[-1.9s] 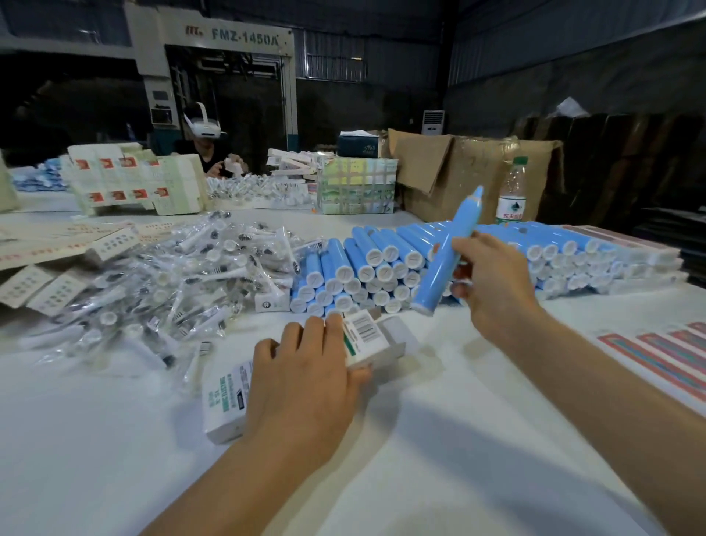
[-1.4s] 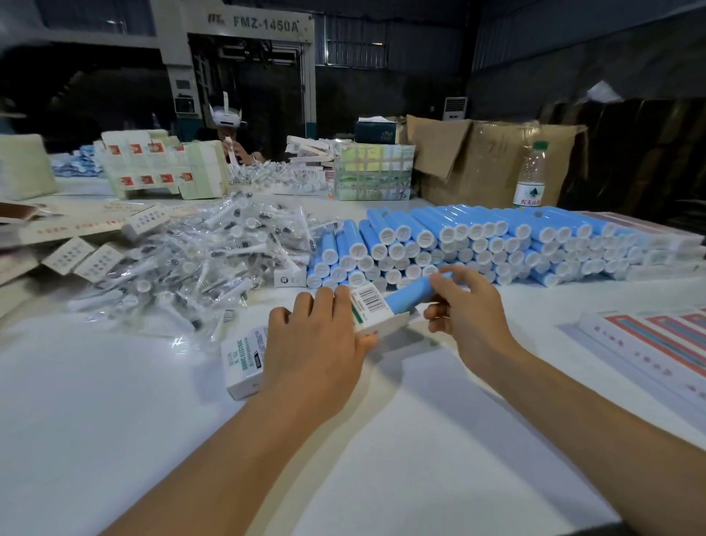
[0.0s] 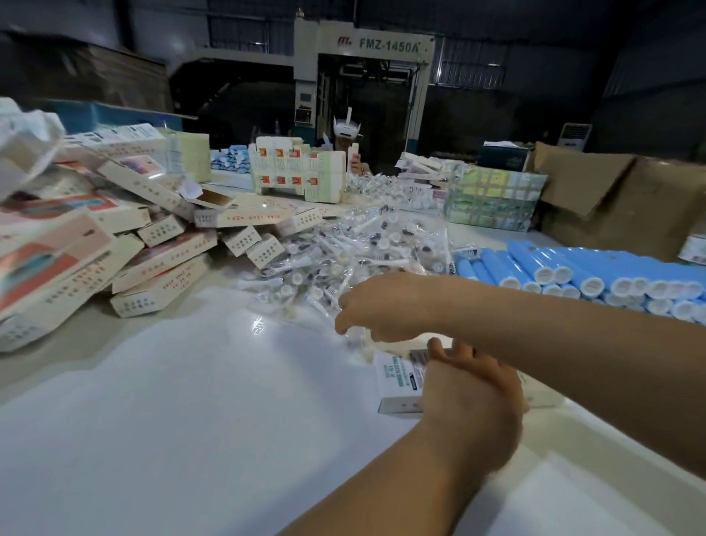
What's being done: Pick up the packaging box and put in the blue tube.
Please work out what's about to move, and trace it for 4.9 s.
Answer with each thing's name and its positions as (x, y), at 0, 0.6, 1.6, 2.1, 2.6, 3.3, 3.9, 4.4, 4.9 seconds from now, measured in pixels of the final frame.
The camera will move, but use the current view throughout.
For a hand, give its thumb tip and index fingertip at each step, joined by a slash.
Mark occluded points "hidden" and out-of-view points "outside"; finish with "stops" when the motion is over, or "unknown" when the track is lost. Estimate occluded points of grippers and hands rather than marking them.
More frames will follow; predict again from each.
white and red packaging box: (458, 378) (453, 368) (468, 365) (455, 362) (462, 364) (463, 363) (473, 374) (474, 366) (472, 366)
wrapped white brush head: (355, 332) (540, 254) hidden hidden hidden hidden hidden hidden hidden
left hand: (504, 383)/(480, 369) (515, 382)/(493, 327) (536, 361)/(495, 303) (520, 355)/(487, 298) (529, 382)/(497, 320) (542, 365)/(504, 301) (504, 397)/(498, 334) (532, 384)/(499, 322) (534, 384)/(503, 320)
right hand: (367, 318)/(332, 324) (546, 241)/(565, 210) (607, 326)/(609, 333) (551, 349)/(550, 320) (544, 344)/(553, 310) (567, 326)/(566, 325) (555, 340)/(535, 350) (564, 349)/(548, 339) (566, 346)/(540, 319)

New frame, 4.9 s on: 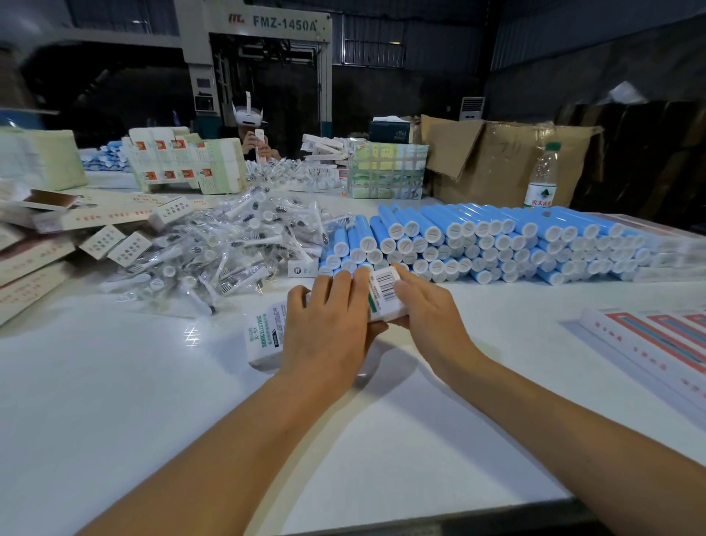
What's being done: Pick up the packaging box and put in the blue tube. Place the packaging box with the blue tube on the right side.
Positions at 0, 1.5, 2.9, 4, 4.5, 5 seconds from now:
white and red packaging box: (325, 317) (309, 292) outside hidden hidden hidden
white and red packaging box: hidden hidden hidden outside outside (172, 304)
left hand: (377, 322)/(348, 273) (271, 246)/(303, 250) (344, 287)/(357, 295) unknown
right hand: (395, 284)/(379, 267) (339, 321)/(345, 275) (649, 340)/(640, 322) unknown

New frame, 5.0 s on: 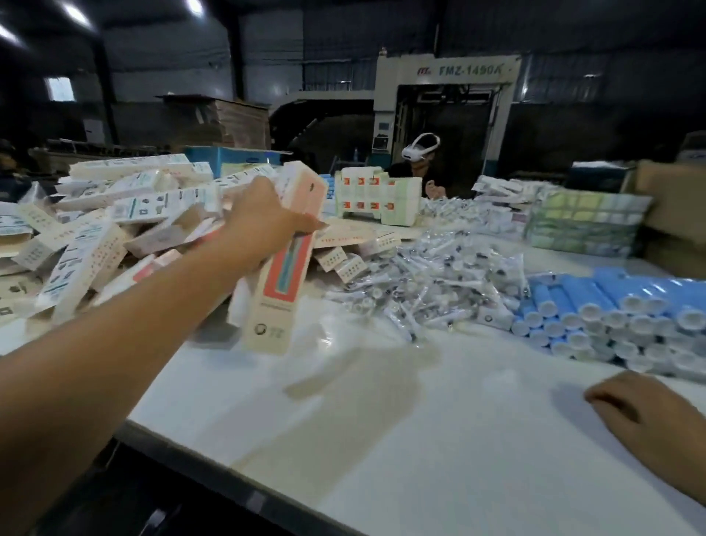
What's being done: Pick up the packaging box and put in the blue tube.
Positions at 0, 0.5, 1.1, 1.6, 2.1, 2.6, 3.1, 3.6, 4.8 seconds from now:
white and red packaging box: (394, 327) (549, 358) (551, 348) (536, 365) (544, 392) (538, 393) (530, 376) (537, 377) hidden
blue tube: hidden hidden hidden hidden hidden hidden outside (686, 364) hidden

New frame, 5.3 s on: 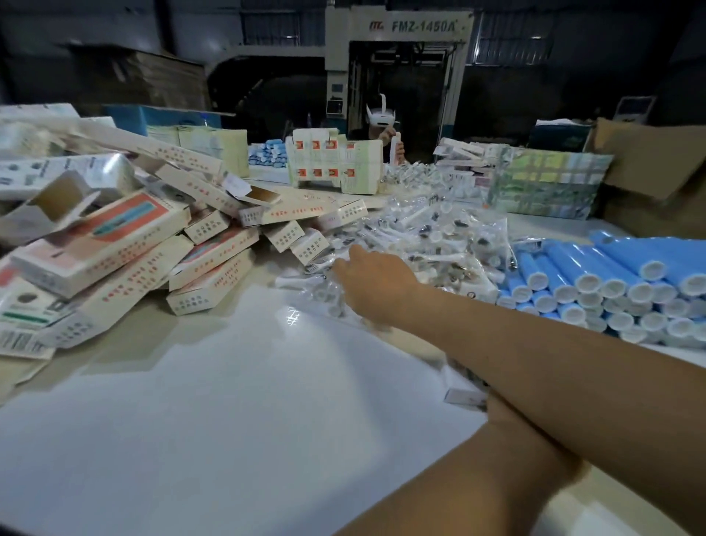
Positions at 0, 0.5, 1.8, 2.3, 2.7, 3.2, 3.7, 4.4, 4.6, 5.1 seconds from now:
white and red packaging box: hidden (529, 377) (542, 375) (534, 368) (535, 371) (539, 380) (546, 371) (548, 389) (555, 381) (556, 375)
right hand: (354, 277)/(342, 262) (556, 242)/(557, 239) (688, 346)/(668, 328) (663, 367)/(663, 359) (655, 370)/(645, 330) (657, 367)/(643, 379) (705, 334)/outside (664, 365)/(638, 371) (686, 351)/(647, 366) (680, 358)/(660, 351)

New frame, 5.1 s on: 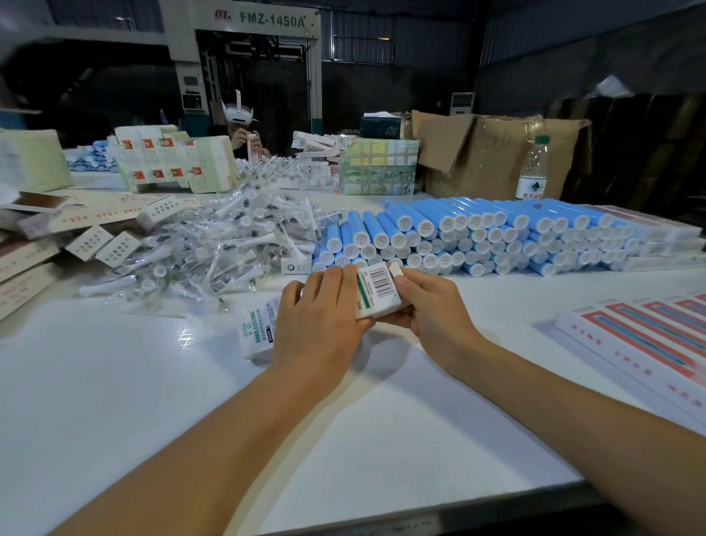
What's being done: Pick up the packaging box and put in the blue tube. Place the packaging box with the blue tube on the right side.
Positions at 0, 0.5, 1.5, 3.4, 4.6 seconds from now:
white and red packaging box: (321, 312) (320, 315) (308, 317) (622, 378) hidden
left hand: (360, 329)/(337, 276) (353, 324)/(335, 276) (353, 328)/(329, 279) (360, 315)/(371, 317) unknown
right hand: (393, 278)/(373, 276) (386, 289)/(361, 277) (384, 283)/(379, 280) (584, 299)/(582, 284) unknown

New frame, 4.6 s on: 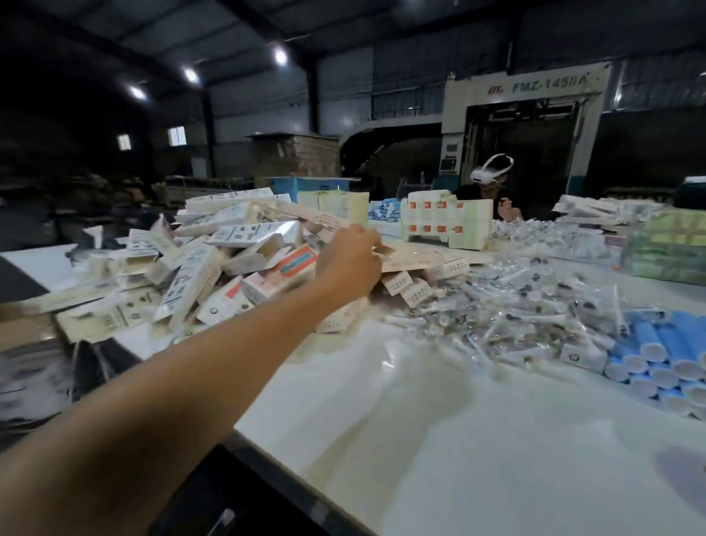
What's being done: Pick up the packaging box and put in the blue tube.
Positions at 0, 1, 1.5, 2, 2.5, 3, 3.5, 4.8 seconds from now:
white and red packaging box: hidden hidden (587, 415) (589, 434) (589, 436) (595, 434) (607, 426) (614, 433)

